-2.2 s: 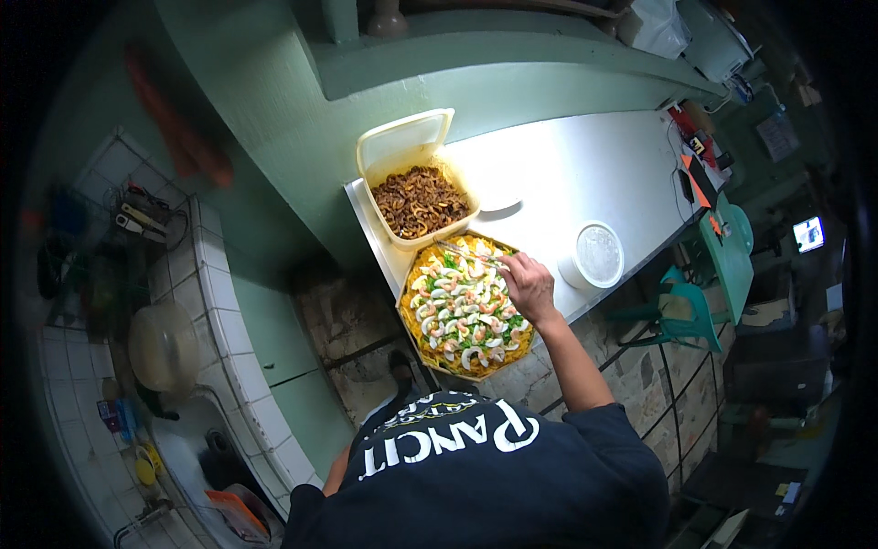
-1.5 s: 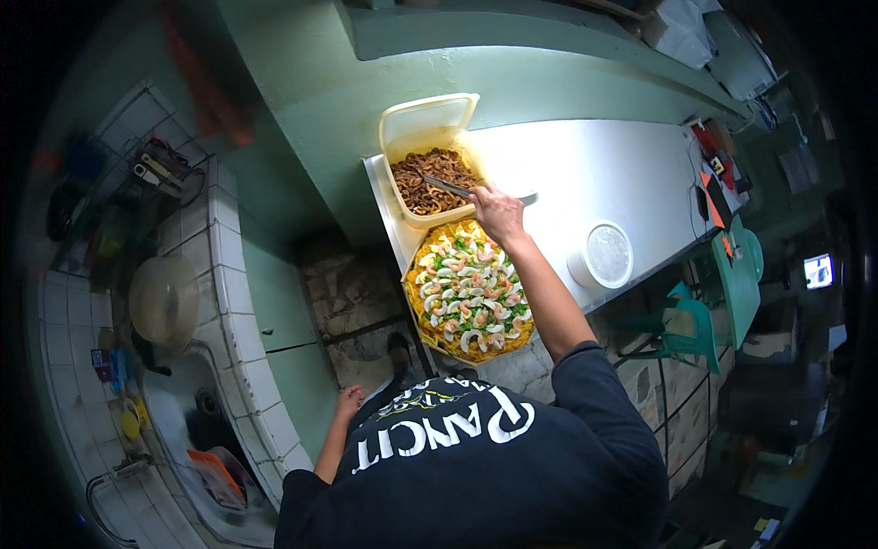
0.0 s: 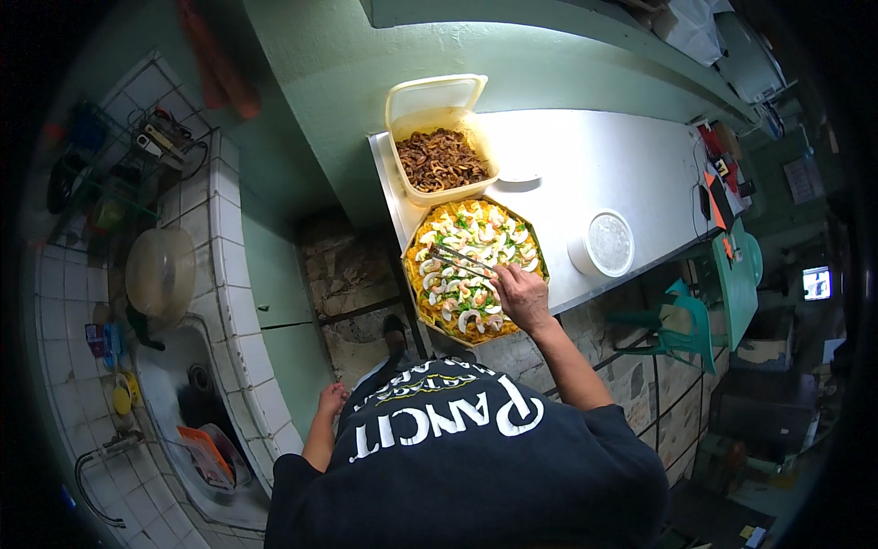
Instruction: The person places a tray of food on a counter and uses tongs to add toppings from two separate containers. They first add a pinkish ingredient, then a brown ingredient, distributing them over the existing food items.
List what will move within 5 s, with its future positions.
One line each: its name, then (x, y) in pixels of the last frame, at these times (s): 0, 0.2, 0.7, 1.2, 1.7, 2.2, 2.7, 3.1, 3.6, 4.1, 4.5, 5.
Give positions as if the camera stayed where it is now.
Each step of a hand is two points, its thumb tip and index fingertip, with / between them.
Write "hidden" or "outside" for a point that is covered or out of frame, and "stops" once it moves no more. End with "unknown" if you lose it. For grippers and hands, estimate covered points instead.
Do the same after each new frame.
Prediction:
metal tongs: (466, 262) (468, 263) (396, 240) (463, 265) (470, 257) (402, 210) (443, 163) (470, 174) (474, 281) (463, 143) (441, 133) (541, 224)
left hand: (342, 385)/(344, 382) (341, 383)/(342, 379) (343, 379)/(344, 375) (339, 396)/(340, 393) (340, 383)/(341, 380) (339, 381)/(340, 377) (340, 389)/(340, 387) (340, 387)/(342, 383) (339, 379)/(340, 375) (339, 381)/(341, 379) (328, 379)/(330, 379) (337, 367)/(339, 364)
right hand: (496, 279)/(499, 273) (497, 278)/(499, 273) (432, 254)/(435, 246) (495, 279)/(496, 270) (503, 270)/(504, 266) (433, 222)/(436, 218) (456, 163)/(465, 170) (498, 187)/(501, 189) (506, 285)/(506, 281) (482, 152)/(486, 155) (460, 134)/(463, 135) (567, 232)/(568, 237)

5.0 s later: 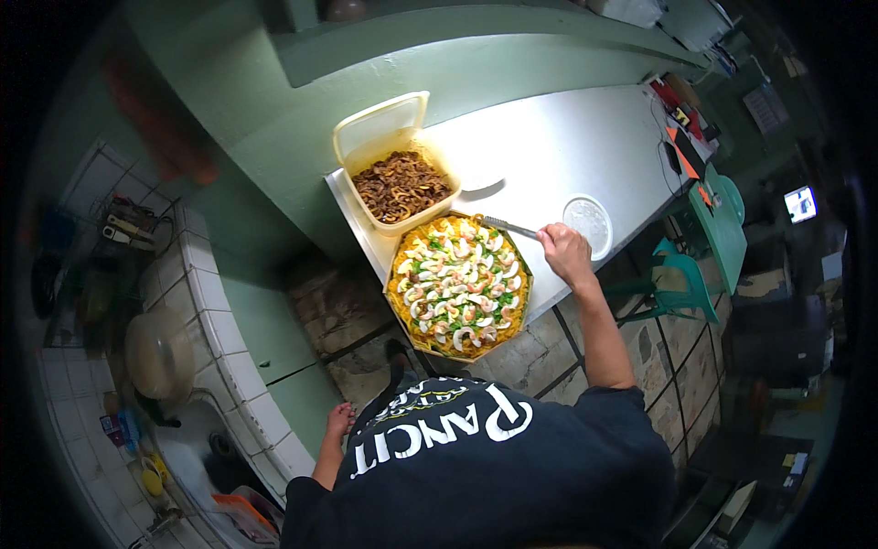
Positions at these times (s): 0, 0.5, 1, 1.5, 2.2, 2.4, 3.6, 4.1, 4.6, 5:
metal tongs: (513, 228) (509, 227) (508, 240) (465, 182) (525, 238) (540, 270) (479, 195) (502, 279) (438, 191) (428, 186)
right hand: (540, 231)/(543, 234) (540, 235)/(541, 238) (534, 235)/(538, 238) (485, 184)/(490, 187) (556, 238)/(558, 244) (569, 271)/(568, 273) (509, 200)/(511, 204) (538, 280)/(538, 281) (460, 193)/(467, 193) (456, 184)/(459, 184)

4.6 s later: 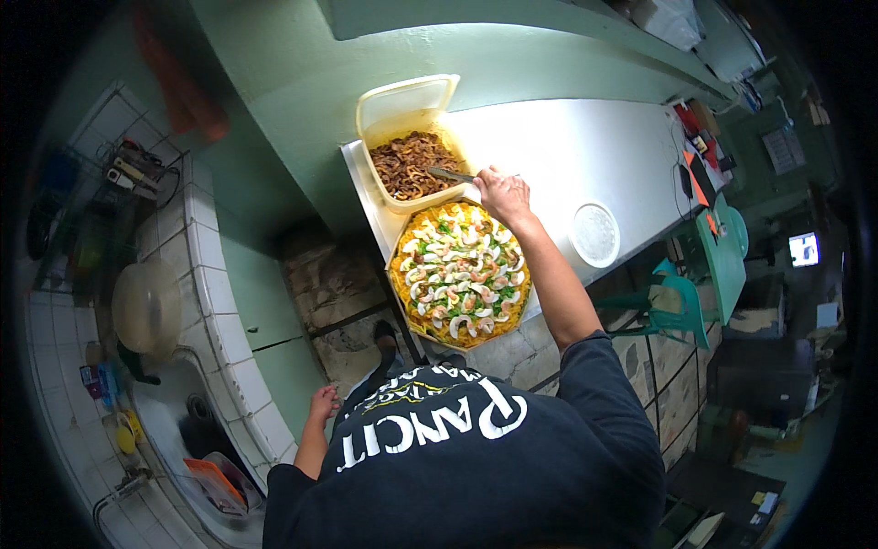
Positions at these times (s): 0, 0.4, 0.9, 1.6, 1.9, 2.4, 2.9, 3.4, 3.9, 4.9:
metal tongs: (454, 176) (445, 169) (467, 176) (490, 320) (489, 267) (432, 176) (473, 197) (527, 332) stops
left hand: (333, 388)/(334, 384) (334, 393)/(335, 389) (342, 379)/(343, 375) (340, 389)/(342, 385) (340, 391)/(340, 386) (330, 386)/(332, 382) (322, 374)/(324, 370) (340, 371)/(341, 367) (343, 382)/(343, 378) (336, 377)/(337, 374)
right hand: (477, 180)/(483, 181) (474, 171)/(477, 171) (493, 191)/(494, 188) (524, 326)/(522, 319) (528, 273)/(525, 269) (455, 178)/(463, 183) (507, 214)/(507, 214) (553, 351)/(556, 344) stops

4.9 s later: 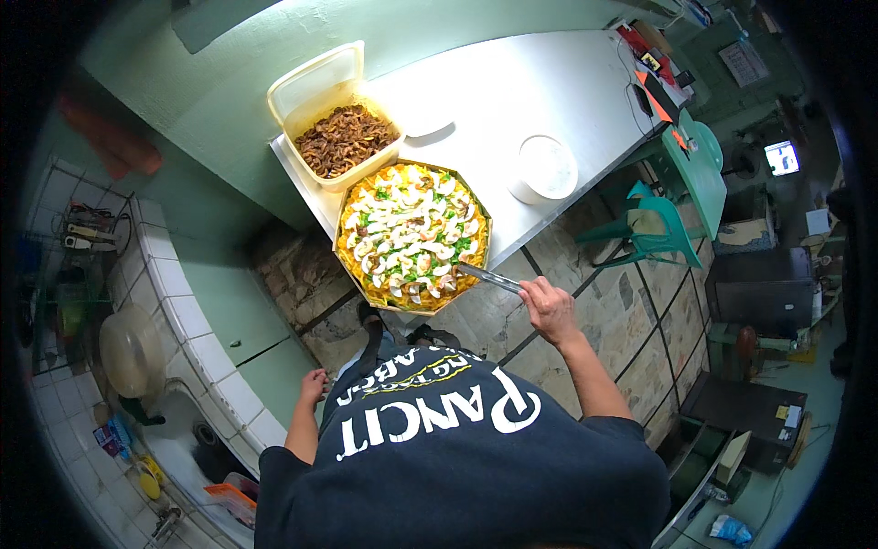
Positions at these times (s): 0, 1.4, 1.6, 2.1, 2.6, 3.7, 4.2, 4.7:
metal tongs: (490, 277) (343, 153) (367, 130) (354, 128) (388, 131) (408, 135) (466, 162) (505, 245)
left hand: (325, 370)/(325, 366) (320, 383)/(321, 378) (321, 395)/(322, 392) (316, 376)/(318, 373) (319, 377)/(321, 373) (328, 374)/(329, 370) (328, 378)/(329, 374) (327, 369)/(328, 365)
right hand: (524, 292)/(525, 286) (374, 160)/(374, 155) (391, 131)/(399, 129) (373, 122)/(380, 122) (413, 132)/(416, 127) (438, 140)/(438, 140) (510, 175)/(503, 176) (535, 251)/(533, 253)

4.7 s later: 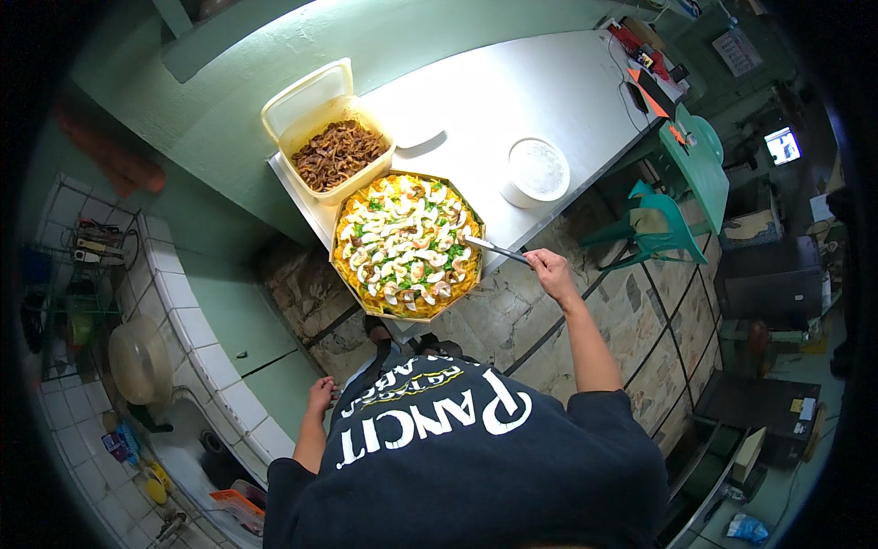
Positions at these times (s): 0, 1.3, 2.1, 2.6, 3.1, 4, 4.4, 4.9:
metal tongs: (499, 250) (382, 150) (358, 164) (355, 163) (435, 206) (339, 179) (344, 173) (341, 161)
right hand: (530, 254)/(528, 256) (388, 126)/(393, 128) (379, 162)/(391, 166) (375, 160)/(386, 165) (467, 205)/(469, 205) (354, 176)/(366, 173) (367, 170)/(376, 172) (363, 163)/(376, 165)

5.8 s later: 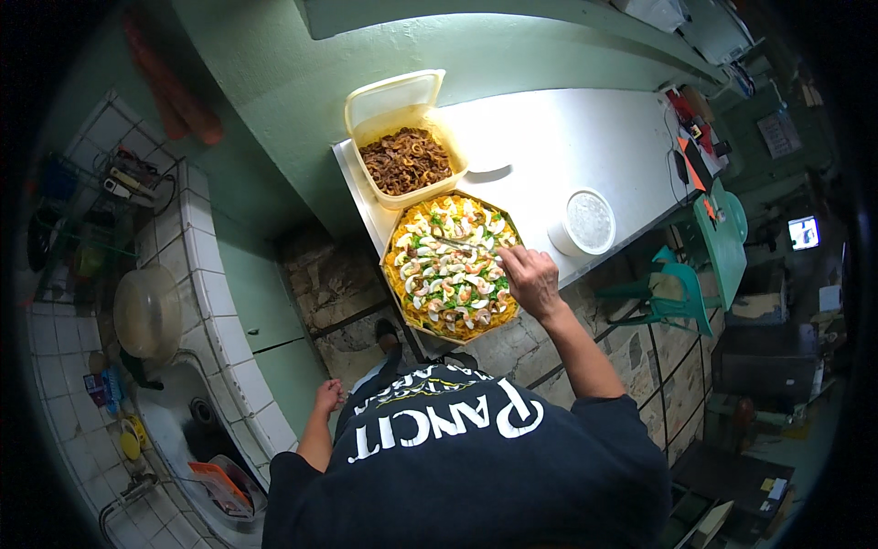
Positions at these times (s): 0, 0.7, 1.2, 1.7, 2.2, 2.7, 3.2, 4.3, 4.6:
metal tongs: (469, 248) (444, 173) (441, 164) (477, 280) (459, 161) (439, 139) (507, 297) (513, 308) (479, 208)
right hand: (504, 262)/(501, 251) (468, 177)/(470, 181) (466, 170)/(472, 174) (506, 275)/(512, 280) (484, 167)/(487, 171) (461, 142)/(467, 147) (537, 307)/(536, 296) (549, 320)/(549, 313) (523, 228)/(521, 225)

